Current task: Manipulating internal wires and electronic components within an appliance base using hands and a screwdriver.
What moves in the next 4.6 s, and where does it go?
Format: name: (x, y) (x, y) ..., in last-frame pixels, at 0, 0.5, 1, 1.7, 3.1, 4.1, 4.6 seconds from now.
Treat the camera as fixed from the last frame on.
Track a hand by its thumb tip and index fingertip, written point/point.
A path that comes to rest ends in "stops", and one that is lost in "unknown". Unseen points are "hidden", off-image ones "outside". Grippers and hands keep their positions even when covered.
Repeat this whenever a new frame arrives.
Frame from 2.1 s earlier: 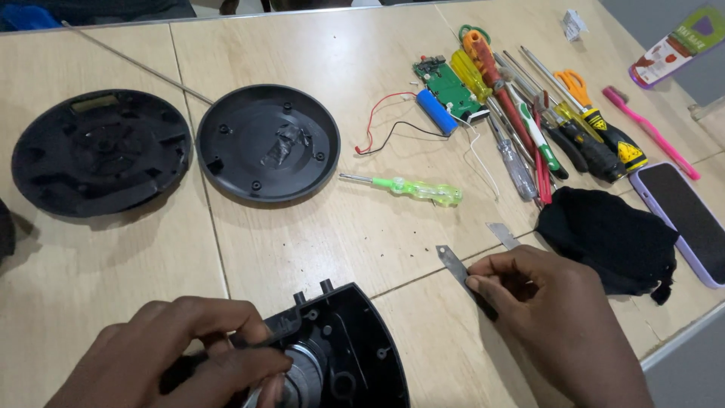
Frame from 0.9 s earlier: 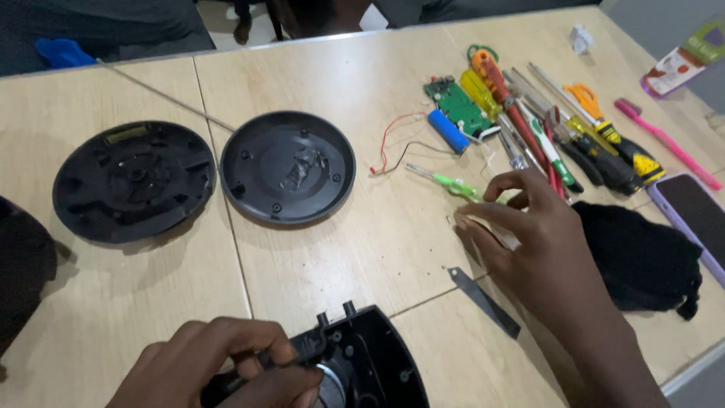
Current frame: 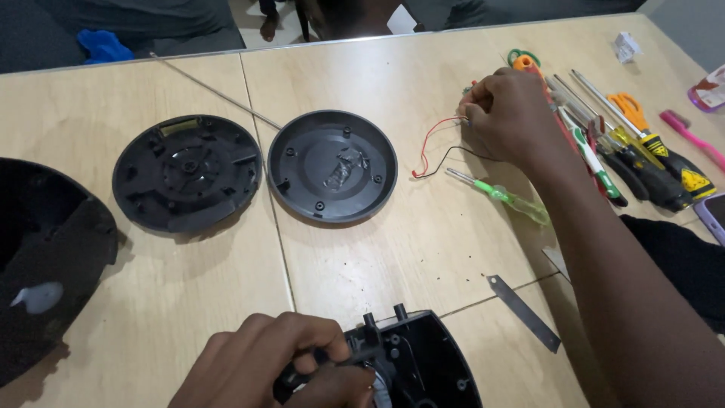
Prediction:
long flat metal blade: (524, 313) (524, 313) (524, 313) (506, 306) stops
thin metal tweezers: hidden hidden hidden hidden hidden (597, 261) (543, 297)
black appliance base with motor: (397, 365) (395, 371) (401, 397) (402, 404) (403, 377) (410, 382) (379, 406)
left hand: (349, 398)/(344, 371) (354, 407)/(364, 380) (364, 384)/(359, 390) (367, 391)/(366, 395) (352, 393)/(371, 363) (355, 384)/(372, 370) outside/(349, 381)
right hand: (471, 108)/(466, 111) (489, 125)/(488, 114) (541, 312)/(540, 286) (508, 311)/(513, 307) (595, 210)/(592, 207) (595, 281)/(596, 301) unknown

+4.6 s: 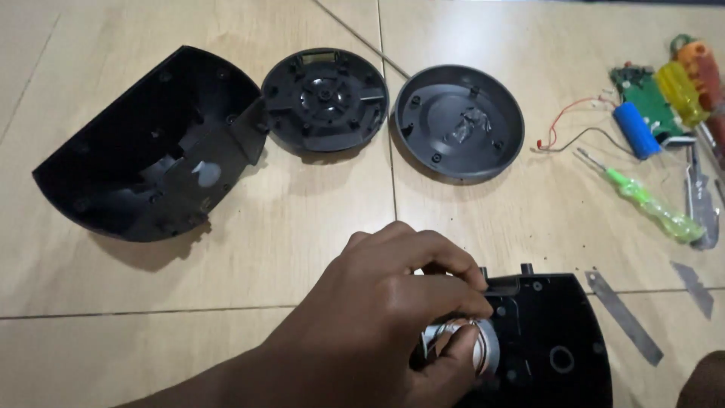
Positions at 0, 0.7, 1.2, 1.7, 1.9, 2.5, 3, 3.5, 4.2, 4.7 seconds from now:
thin metal tweezers: (683, 308) (573, 333) (550, 355) (537, 363) (535, 362) (531, 360) (513, 362) (519, 339) (531, 377) (545, 372)
black appliance base with motor: (521, 342) (508, 362) (506, 359) (523, 357) (519, 356) (520, 352) (526, 341) (533, 328) (517, 349) (521, 356)
left hand: (470, 344)/(488, 313) (461, 339)/(477, 341) (470, 339)/(460, 343) (485, 323)/(482, 329) (485, 333)/(485, 326) (486, 330)/(485, 322) (489, 324)/(486, 324) (479, 342)/(472, 343) (473, 343)/(485, 352) (476, 348)/(490, 352)

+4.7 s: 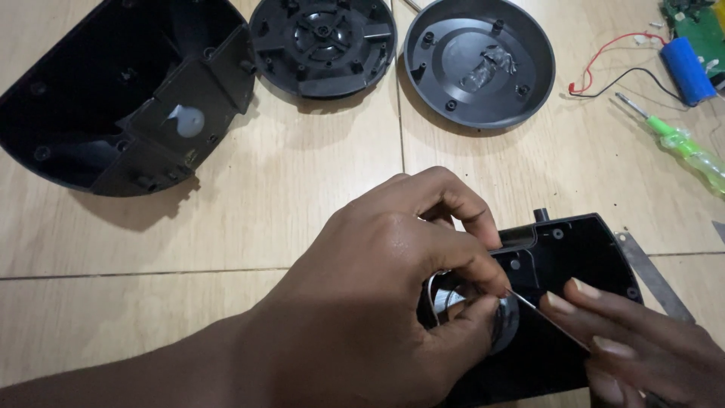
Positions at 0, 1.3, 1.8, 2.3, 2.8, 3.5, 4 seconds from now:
thin metal tweezers: (561, 330) (607, 322) (605, 318) (598, 318) stops
black appliance base with motor: (538, 312) (522, 309) (512, 308) (514, 303) (514, 298) stops
left hand: (486, 304)/(502, 308) (476, 330)/(481, 332) (467, 325)/(457, 338) (472, 328)/(456, 338) (483, 332)/(464, 331) (466, 334)/(462, 335) (473, 334)/(466, 332)
right hand: (626, 361)/(575, 283) (645, 317)/(601, 275) (669, 308)/(607, 281) (613, 324)/(590, 282) (636, 302)/(587, 294) (655, 303)/(596, 298) (632, 312)/(595, 279)

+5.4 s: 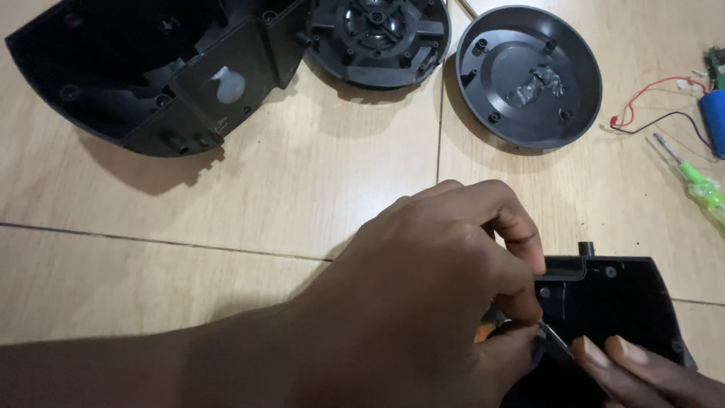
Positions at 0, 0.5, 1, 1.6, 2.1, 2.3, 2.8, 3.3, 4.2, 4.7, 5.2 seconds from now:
black appliance base with motor: (583, 323) (573, 337) (565, 309) (571, 297) (584, 334) (584, 333) (587, 297) (585, 287) (582, 350) (587, 367) (592, 378)
left hand: (529, 340)/(512, 349) (497, 332)/(499, 342) (497, 342)/(502, 342) (509, 330)/(500, 330) (516, 314)/(502, 309) (519, 318)/(498, 314) (507, 330)/(489, 310) (492, 322)/(495, 307) (507, 342)/(512, 330) (504, 349)/(516, 336) (494, 328)/(528, 326)

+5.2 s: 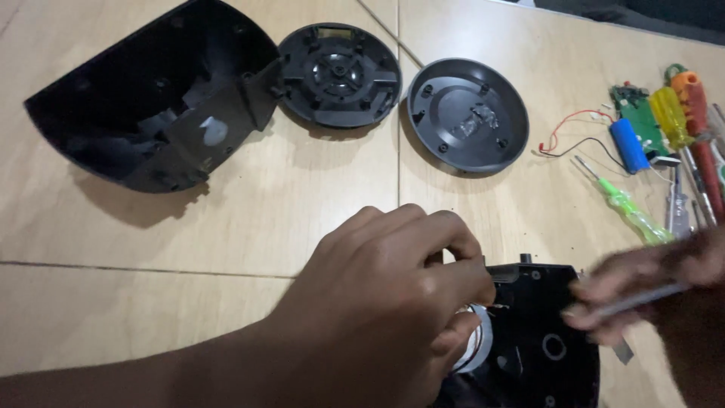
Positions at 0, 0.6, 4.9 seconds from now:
thin metal tweezers: (634, 301) (586, 296) hidden
black appliance base with motor: (523, 338) (520, 341) (519, 312)
left hand: (448, 308)/(474, 303) (462, 314)/(459, 320) (485, 291)/(463, 307)
right hand: outside/(655, 261) (643, 262)/(601, 259) unknown

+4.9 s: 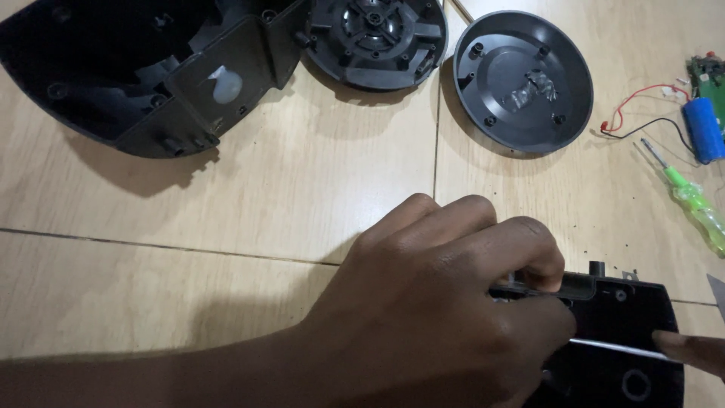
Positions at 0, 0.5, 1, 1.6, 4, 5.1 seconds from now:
black appliance base with motor: (600, 346) (602, 337) (607, 323) (604, 303) (618, 307) (601, 313)
left hand: (552, 313)/(522, 328) (544, 301)/(520, 326) (546, 343)/(544, 321) (545, 331)/(523, 322) (570, 320)/(554, 305) (547, 310)/(522, 325)

